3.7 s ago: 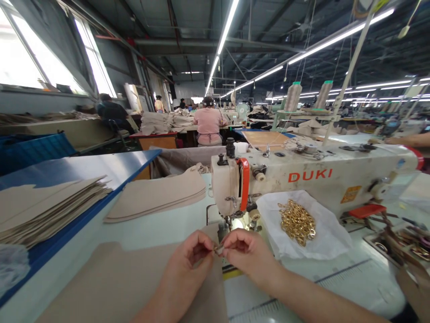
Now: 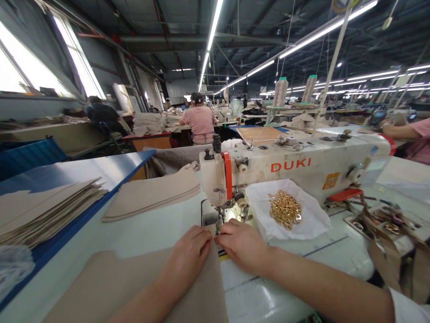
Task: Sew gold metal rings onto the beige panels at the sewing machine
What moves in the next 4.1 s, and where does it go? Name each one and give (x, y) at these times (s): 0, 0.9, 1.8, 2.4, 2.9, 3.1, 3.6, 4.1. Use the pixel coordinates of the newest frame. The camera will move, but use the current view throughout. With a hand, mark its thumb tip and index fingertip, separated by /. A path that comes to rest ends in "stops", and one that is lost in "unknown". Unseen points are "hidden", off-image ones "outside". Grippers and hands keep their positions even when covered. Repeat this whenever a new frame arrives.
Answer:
beige fabric panel: (140, 285) (142, 274) (144, 272) (143, 278) (166, 254) (169, 248) (168, 244) (166, 252)
left hand: (208, 240)/(214, 246) (209, 240)/(212, 246) (211, 238)/(215, 245) (210, 241)/(218, 242) (221, 224)/(227, 226) (220, 222)/(226, 225) stops
right hand: (220, 244)/(221, 249) (215, 267)/(217, 266) (215, 262)/(217, 261) (216, 257)/(217, 254) (225, 237)/(226, 236) stops

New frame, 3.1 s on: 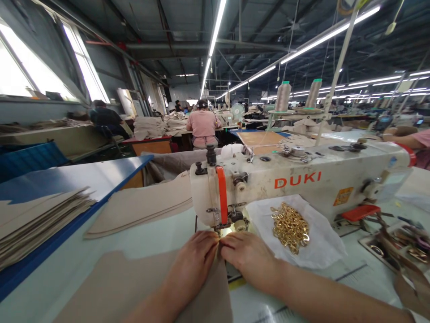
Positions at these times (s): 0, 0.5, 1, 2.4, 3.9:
beige fabric panel: (148, 287) (147, 284) (145, 291) (146, 284) (131, 161)
left hand: (216, 244)/(223, 246) (216, 242)/(222, 245) (215, 245)/(222, 243) (212, 250)/(219, 239) (91, 199)/(117, 180)
right hand: (221, 260)/(223, 258) (221, 257)/(223, 257) (222, 261)/(221, 258) (224, 262)/(223, 262) (216, 284)/(199, 280)

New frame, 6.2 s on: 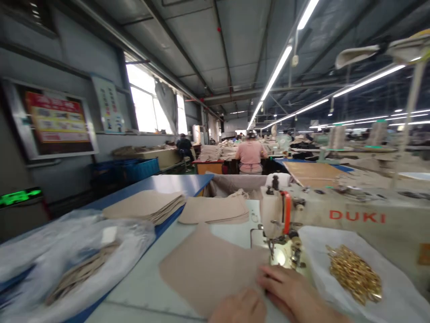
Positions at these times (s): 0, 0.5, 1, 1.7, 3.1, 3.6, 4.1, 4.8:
beige fabric panel: (212, 269) (214, 293) (212, 296) (210, 291) (215, 250) stops
small beige fabric tab: hidden hidden hidden (102, 260) (264, 256) (262, 254) (264, 255) (267, 257)
gold metal ring: hidden hidden hidden hidden hidden hidden (309, 252) (272, 251)
left hand: (251, 296)/(253, 306) (118, 267)/(126, 262) (84, 273)/(90, 277) (111, 248)/(116, 248) (260, 256)/(262, 260) (258, 254)/(259, 257) unknown
right hand: (271, 293)/(258, 282) (284, 294)/(263, 293) (282, 295)/(260, 294) (274, 291)/(259, 293) (332, 247)/(326, 247) unknown

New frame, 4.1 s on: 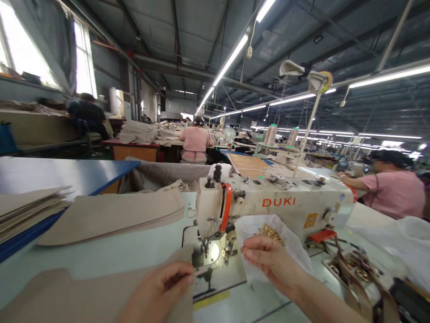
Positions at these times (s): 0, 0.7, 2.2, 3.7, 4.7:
small beige fabric tab: (194, 267) (197, 269) (195, 274) stops
gold metal ring: (243, 250) (204, 260) (196, 272) (195, 280) (196, 276)
right hand: (246, 254)/(245, 247) (206, 258)/(210, 254) (192, 277)/(199, 275) (201, 284)/(195, 287) (198, 281)/(197, 284)

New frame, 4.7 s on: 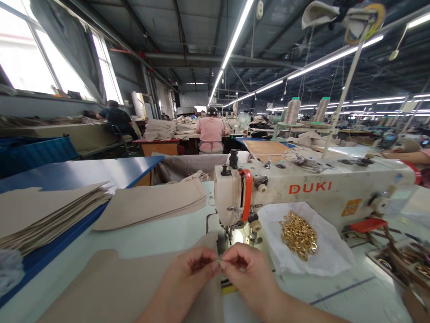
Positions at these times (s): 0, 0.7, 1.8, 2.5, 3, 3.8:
beige fabric panel: (133, 289) (133, 289) (131, 310) (135, 308) (137, 301) (140, 295)
left hand: (220, 265)/(220, 267) (217, 259)/(220, 259) (209, 268)/(216, 269) (212, 263)/(218, 271) (213, 262)/(217, 271) (218, 257)/(222, 268)
right hand: (223, 266)/(223, 269) (225, 261)/(221, 267) (220, 264)/(219, 266) (231, 269)/(224, 275) (222, 295)/(226, 287) (218, 306)/(220, 305)

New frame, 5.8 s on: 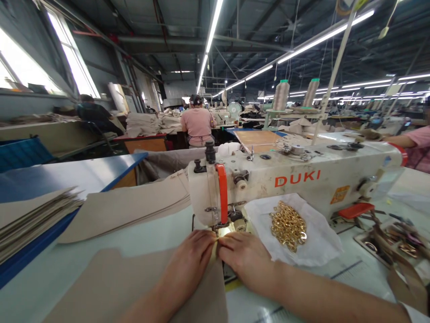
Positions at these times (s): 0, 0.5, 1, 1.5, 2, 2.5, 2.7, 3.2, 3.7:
beige fabric panel: (138, 285) (140, 281) (131, 298) (132, 295) (134, 294) (132, 296) outside outside (138, 172)
left hand: (213, 243)/(220, 244) (212, 241)/(220, 244) (210, 252)/(218, 241) (209, 252)/(218, 241) (210, 250)/(217, 238) (209, 249)/(216, 238) (196, 271)/(209, 253) unknown
right hand: (219, 260)/(220, 257) (219, 259)/(219, 255) (219, 269)/(219, 268) (220, 269)/(221, 269) (221, 266)/(220, 266) (220, 266)/(219, 265) (209, 290)/(209, 290) (206, 300)/(196, 301) (208, 282)/(197, 281)

